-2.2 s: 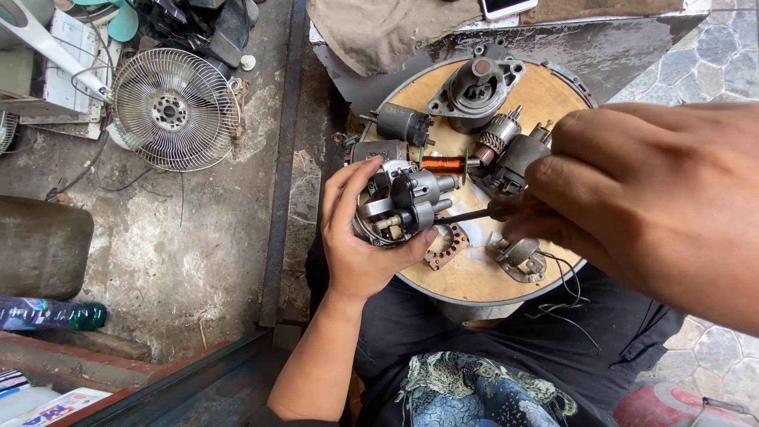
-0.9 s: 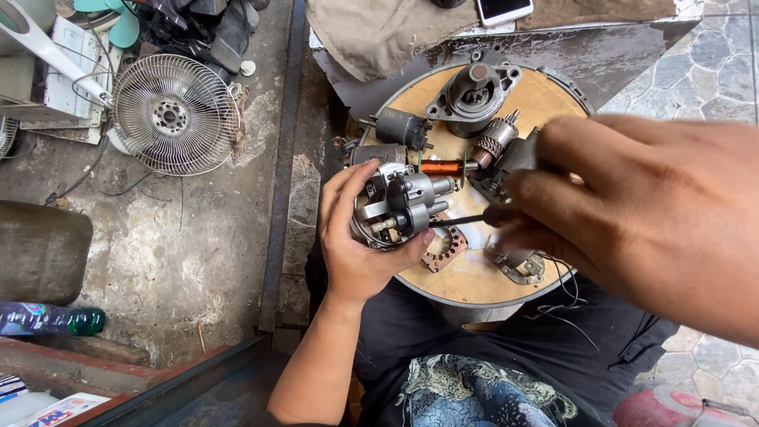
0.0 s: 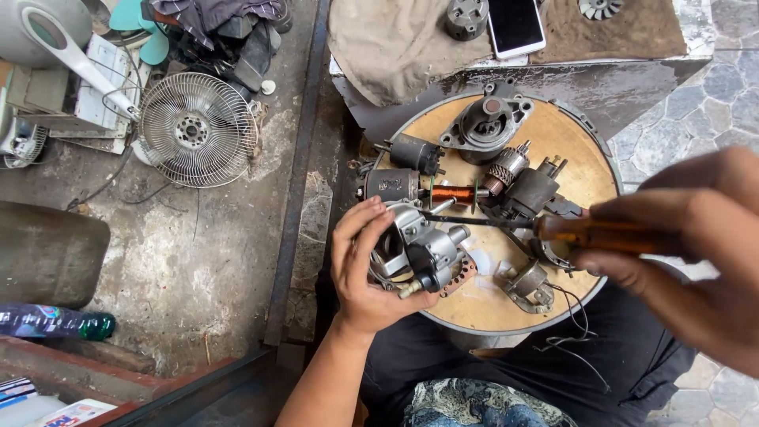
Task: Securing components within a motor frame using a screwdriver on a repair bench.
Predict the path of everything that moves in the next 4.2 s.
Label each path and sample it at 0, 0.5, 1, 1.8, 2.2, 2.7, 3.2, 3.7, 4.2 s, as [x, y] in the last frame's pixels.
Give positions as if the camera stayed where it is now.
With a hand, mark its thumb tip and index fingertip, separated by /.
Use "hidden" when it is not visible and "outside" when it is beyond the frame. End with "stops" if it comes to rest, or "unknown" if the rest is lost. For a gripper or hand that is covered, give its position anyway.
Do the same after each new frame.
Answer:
orange-handled screwdriver: [551, 228] [550, 246] [541, 246] [540, 244] [533, 254] [524, 259] [514, 250] [516, 261] [544, 257]
left hand: [438, 295]/[388, 216] [441, 309]/[396, 226] [436, 305]/[394, 225] [438, 302]/[397, 222] [440, 301]/[396, 221] [440, 301]/[396, 223] [440, 295]/[393, 219] [439, 299]/[393, 222] [448, 306]/[403, 232]
right hand: [594, 265]/[606, 198] [593, 282]/[598, 217] [579, 283]/[586, 220] [572, 272]/[575, 207] [582, 292]/[563, 250] [554, 341]/[533, 249] [566, 295]/[524, 239] [557, 314]/[534, 261] [583, 288]/[571, 238]

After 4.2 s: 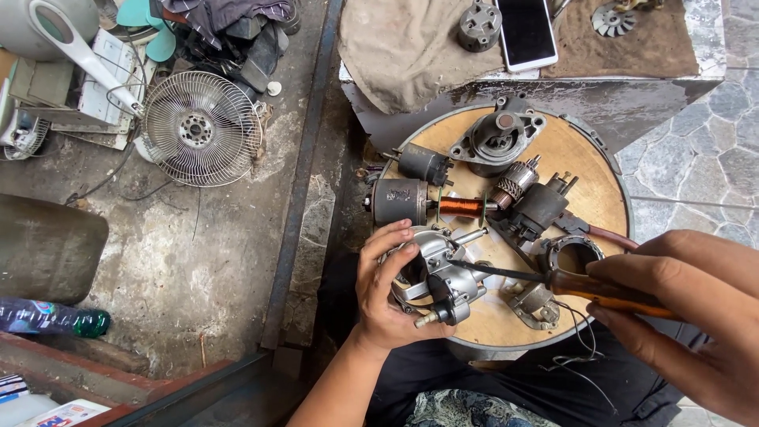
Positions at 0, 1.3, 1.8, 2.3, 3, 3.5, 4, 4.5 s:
silver metal motor frame assembly: [436, 280] [445, 298] [458, 305] [458, 299] [465, 297] [462, 291] [465, 299] [440, 284]
orange-handled screwdriver: [560, 282] [466, 282] [475, 284] [472, 270] [477, 240] [476, 227] [477, 229] [518, 257]
left hand: [458, 328]/[415, 250] [458, 346]/[442, 270] [463, 356]/[449, 278] [478, 349]/[456, 276] [472, 348]/[463, 278] [471, 343]/[459, 275] [466, 355]/[464, 291] [448, 339]/[435, 279]
right hand: [599, 317]/[588, 265] [492, 283]/[461, 274] [490, 287]/[463, 282] [484, 279]/[477, 272] [477, 274]/[501, 271] [468, 276]/[485, 268] [471, 284]/[484, 277] [541, 291]/[520, 252]

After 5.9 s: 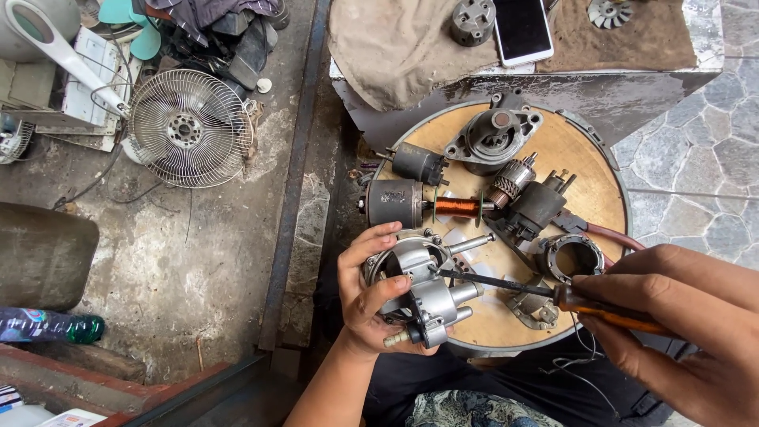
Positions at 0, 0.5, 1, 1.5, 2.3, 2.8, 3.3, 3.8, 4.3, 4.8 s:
silver metal motor frame assembly: [420, 288] [424, 292] [427, 300] [427, 303] [439, 305] [435, 279] [449, 300] [456, 317] [453, 320] [461, 317]
orange-handled screwdriver: [566, 297] [559, 298] [558, 292] [566, 287] [469, 262] [474, 236] [477, 263] [494, 305] [503, 291] [492, 294]
left hand: [436, 342]/[404, 284] [445, 345]/[411, 286] [424, 346]/[408, 274] [424, 347]/[411, 274] [412, 337]/[433, 255] [400, 287]/[444, 254] [454, 358]/[439, 278] [447, 380]/[446, 304] [439, 384]/[442, 310] [455, 378]/[453, 302]
right hand: [589, 322]/[575, 279] [585, 321]/[565, 281] [581, 317]/[564, 281] [587, 317]/[577, 272] [488, 276]/[481, 282] [467, 264]/[474, 257] [477, 287]/[490, 281] [498, 312]/[473, 301] [501, 318]/[484, 302] [499, 308]/[488, 300]

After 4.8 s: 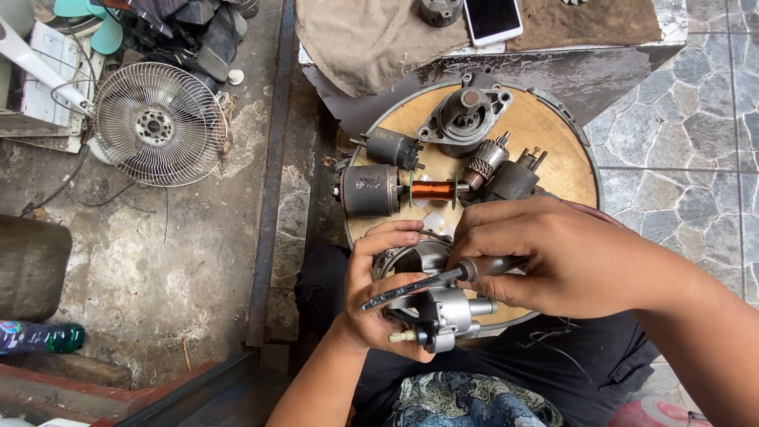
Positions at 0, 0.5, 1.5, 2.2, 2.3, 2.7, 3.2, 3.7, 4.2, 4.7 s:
silver metal motor frame assembly: [433, 297] [435, 282] [436, 256] [434, 257] [433, 259] [434, 264] [436, 266] [434, 272] stops
orange-handled screwdriver: [463, 272] [473, 251] [470, 237] [475, 249] [478, 253] [474, 267] [471, 260] [470, 268] [465, 261] [466, 273]
left hand: [429, 358]/[424, 282] [438, 329]/[429, 253] [430, 291]/[437, 226] [439, 302]/[436, 232] [441, 300]/[437, 236] [447, 315]/[443, 247] [443, 319]/[439, 250] [437, 325]/[435, 256] stops
right hand: [470, 285]/[459, 278] [470, 276]/[467, 262] [474, 248]/[458, 236] [485, 253]/[462, 239] [486, 253]/[458, 242] [485, 263]/[465, 245] [480, 261]/[457, 251] [481, 265]/[456, 257] [477, 264]/[453, 251] [476, 270]/[459, 259]

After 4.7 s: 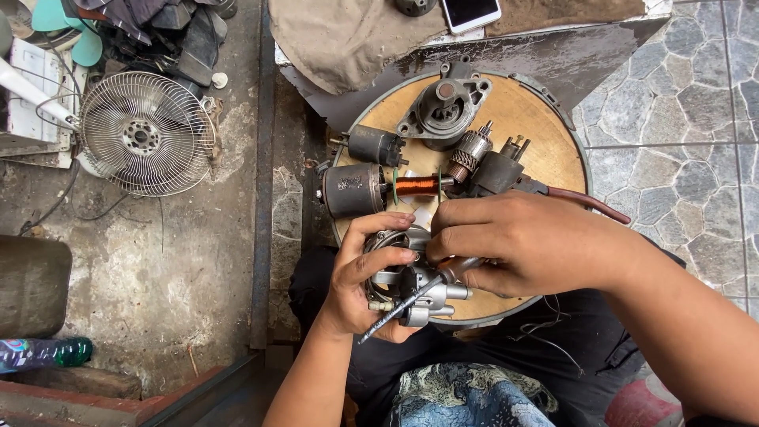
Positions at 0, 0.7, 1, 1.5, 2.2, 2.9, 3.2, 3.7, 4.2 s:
silver metal motor frame assembly: [409, 278] [414, 285] [411, 272] [423, 271] [422, 245] stops
orange-handled screwdriver: [445, 275] [445, 276] [483, 229] [443, 226] [444, 207] stops
left hand: [416, 327]/[410, 258] [414, 342]/[415, 266] [417, 312]/[407, 257] [441, 305]/[418, 249] [454, 260]/[418, 228] [453, 250]/[416, 223] [453, 253]/[414, 230] [449, 252]/[429, 239] [450, 255]/[429, 241]
right hand: [455, 271]/[437, 261] [456, 283]/[436, 263] [459, 253]/[448, 242] [437, 255]/[442, 248] [450, 229]/[456, 226] [446, 220]/[462, 226] [437, 224]/[462, 231] stops

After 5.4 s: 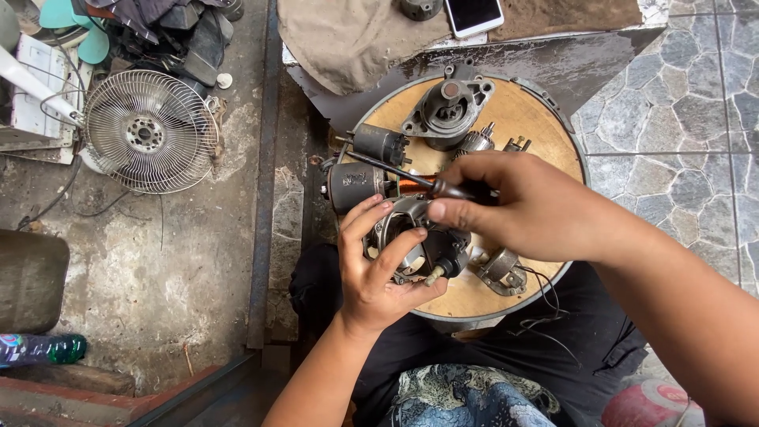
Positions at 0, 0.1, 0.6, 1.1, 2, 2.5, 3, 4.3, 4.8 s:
silver metal motor frame assembly: [417, 240] [416, 238] [399, 228] [388, 228] [418, 198] [402, 214] [400, 233] [379, 206] [391, 210]
orange-handled screwdriver: [436, 186] [446, 184] [490, 166] [474, 198] [476, 215] [469, 233] [476, 239] [513, 211] [505, 195]
left hand: [449, 274]/[420, 234] [446, 278]/[417, 234] [414, 259]/[379, 210] [351, 241]/[394, 180] [423, 245]/[396, 158] [419, 240]/[386, 175] [431, 263]/[380, 209] [405, 230]/[365, 182] [418, 230]/[378, 184]
right hand: [433, 213]/[449, 215] [444, 210]/[452, 206] [479, 195]/[493, 184] [443, 242]/[435, 183] [420, 246]/[458, 188] [427, 265]/[446, 202] [438, 250]/[440, 231] [541, 233]/[527, 199] [513, 203]/[506, 192]

